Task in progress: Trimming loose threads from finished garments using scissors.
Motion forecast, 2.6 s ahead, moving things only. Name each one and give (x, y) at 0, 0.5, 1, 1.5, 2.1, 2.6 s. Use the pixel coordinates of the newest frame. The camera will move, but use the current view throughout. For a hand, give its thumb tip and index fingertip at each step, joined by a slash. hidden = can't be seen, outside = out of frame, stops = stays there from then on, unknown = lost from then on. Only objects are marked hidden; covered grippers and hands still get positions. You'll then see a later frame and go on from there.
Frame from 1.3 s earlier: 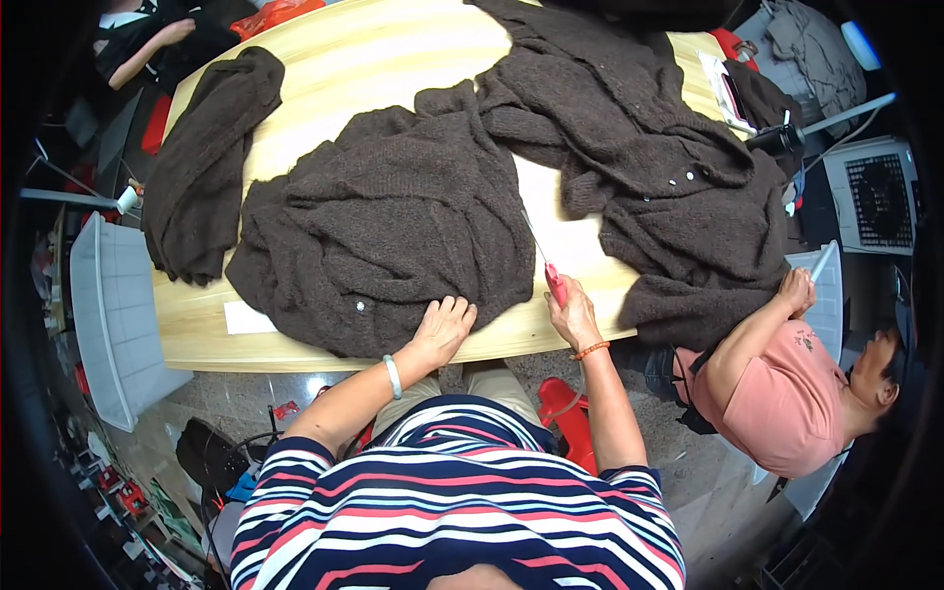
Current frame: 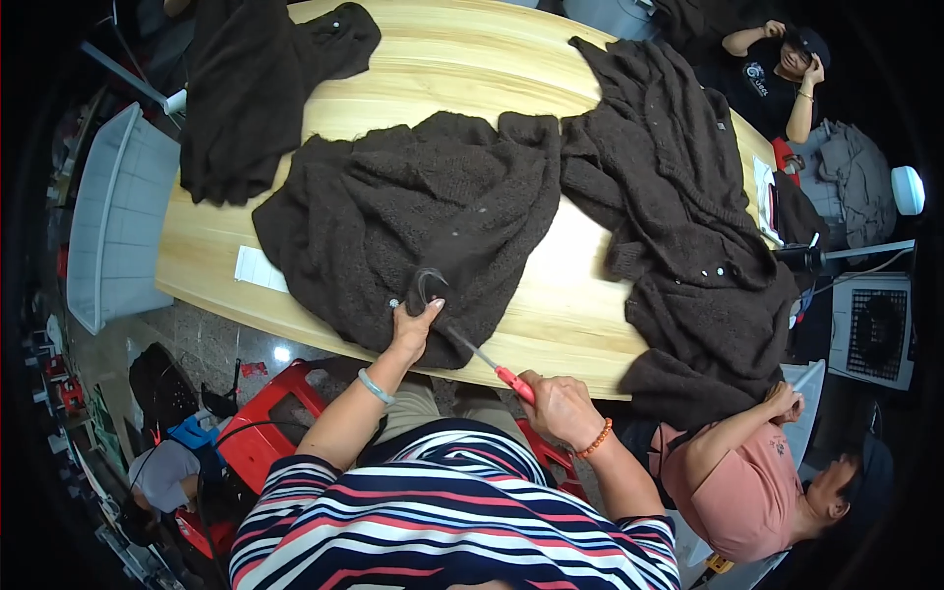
red-handled scissors: (496, 369) (498, 344) (509, 337) (525, 321) (528, 315) (517, 292)
dark brown knit cardigan: (413, 233) (407, 236) (416, 231) (422, 228) (422, 212) (421, 214)
left hand: (439, 302)/(435, 292) (447, 268)/(446, 259) (459, 268)/(456, 252) (477, 256)/(476, 254) (489, 231)/(489, 229) (480, 236)/(478, 234)
right hand: (522, 397)/(527, 386) (525, 381)/(526, 365) (529, 372)/(531, 362) (539, 356)/(544, 349) (543, 348)/(545, 341) (537, 323)/(545, 323)

